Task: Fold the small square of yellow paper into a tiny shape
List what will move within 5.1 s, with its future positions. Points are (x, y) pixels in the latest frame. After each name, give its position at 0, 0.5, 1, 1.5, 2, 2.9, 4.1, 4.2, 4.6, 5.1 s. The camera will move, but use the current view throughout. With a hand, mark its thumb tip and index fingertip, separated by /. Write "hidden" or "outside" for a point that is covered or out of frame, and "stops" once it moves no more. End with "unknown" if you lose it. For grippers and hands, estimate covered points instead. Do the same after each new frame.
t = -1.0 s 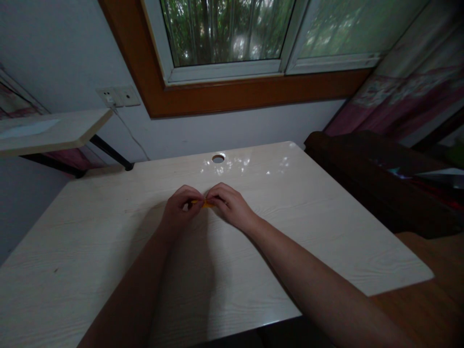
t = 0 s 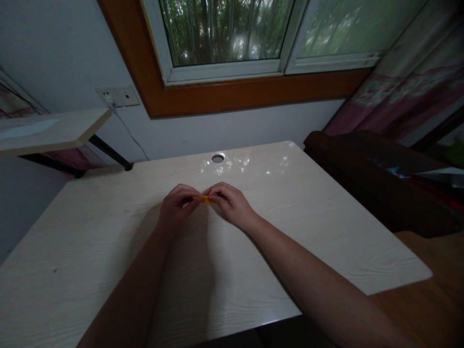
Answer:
left hand: (202, 201)/(202, 197) (200, 200)/(201, 197) (194, 194)/(194, 195) (200, 197)/(199, 190) (205, 199)/(201, 186) (204, 201)/(202, 194) (202, 199)/(203, 197) (201, 197)/(203, 196) (198, 196)/(198, 196) (203, 199)/(203, 197)

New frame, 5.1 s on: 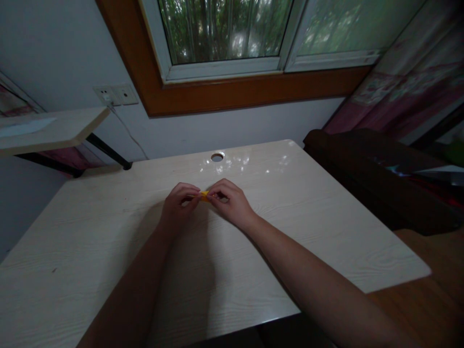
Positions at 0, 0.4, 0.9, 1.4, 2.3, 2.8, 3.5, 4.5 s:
small folded yellow paper: (204, 194) (207, 196) (203, 198) (200, 203) (209, 196) stops
right hand: (209, 198)/(208, 198) (209, 200)/(206, 197) (210, 197)/(208, 199) (205, 207)/(206, 199) (208, 198)/(209, 190) (206, 200)/(206, 189) (211, 193)/(212, 185) (209, 194)/(210, 187)

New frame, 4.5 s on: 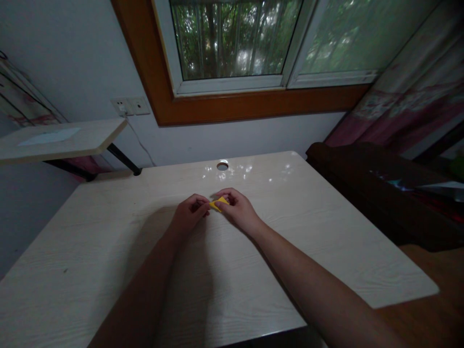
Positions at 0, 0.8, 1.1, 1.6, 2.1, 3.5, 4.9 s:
left hand: (210, 205)/(209, 204) (211, 208)/(210, 211) (209, 210)/(209, 214) (206, 207)/(206, 211) (211, 207)/(211, 209) stops

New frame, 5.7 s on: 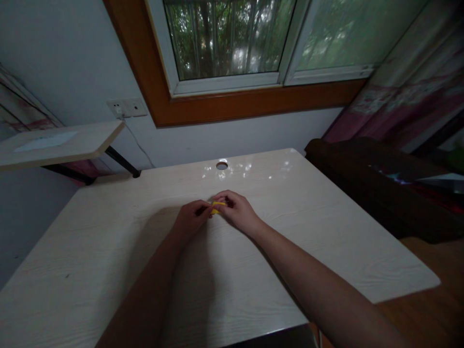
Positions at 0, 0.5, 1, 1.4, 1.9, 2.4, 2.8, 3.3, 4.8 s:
left hand: (213, 208)/(214, 210) (208, 207)/(210, 212) (210, 206)/(211, 207) (210, 207)/(210, 213) (207, 204)/(208, 207) (212, 211)/(217, 209) (209, 208)/(213, 206) (210, 208)/(211, 207) (204, 205)/(205, 205)
right hand: (216, 205)/(214, 200) (219, 201)/(220, 195) (220, 199)/(222, 193) (216, 207)/(216, 197) (218, 202)/(217, 195) (218, 202)/(217, 195) (217, 203)/(214, 202) (216, 207)/(214, 207) (221, 207)/(216, 198)

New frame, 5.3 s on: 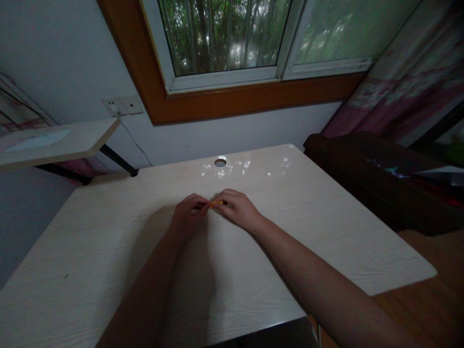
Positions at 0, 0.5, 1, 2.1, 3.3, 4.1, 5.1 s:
small folded yellow paper: (216, 203) (215, 201) (220, 193) (216, 202) (211, 199) (211, 202) (208, 197)
left hand: (209, 205)/(210, 206) (209, 205)/(210, 207) (202, 200)/(202, 202) (211, 205)/(212, 211) (203, 197)/(204, 195) (206, 199)/(207, 204) (196, 195)/(199, 198)
right hand: (214, 206)/(212, 206) (217, 200)/(214, 203) (225, 190)/(223, 192) (214, 202)/(213, 206) (216, 199)/(213, 199) (215, 200)/(212, 200) (217, 197)/(215, 197)

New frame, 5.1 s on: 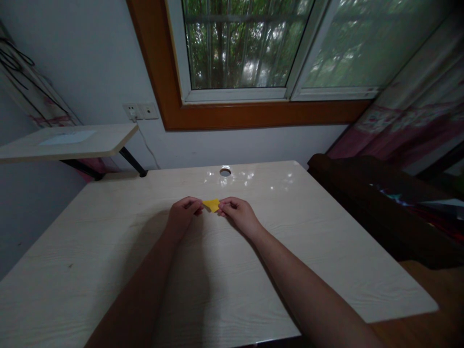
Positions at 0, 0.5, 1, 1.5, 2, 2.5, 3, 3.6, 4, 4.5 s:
left hand: (201, 202)/(202, 204) (198, 198)/(203, 200) (207, 205)/(207, 207) (204, 201)/(207, 204) (209, 208)/(212, 208) (208, 209)/(208, 215) (209, 211)/(207, 217) (209, 211)/(210, 216) (205, 206)/(209, 213) (208, 209)/(208, 210)
right hand: (220, 205)/(218, 205) (220, 205)/(218, 205) (218, 207)/(217, 207) (215, 212)/(213, 218) (214, 212)/(212, 219) (215, 210)/(213, 214) (215, 212)/(212, 213) (215, 212)/(212, 215) (217, 208)/(215, 212) (215, 211)/(212, 210)

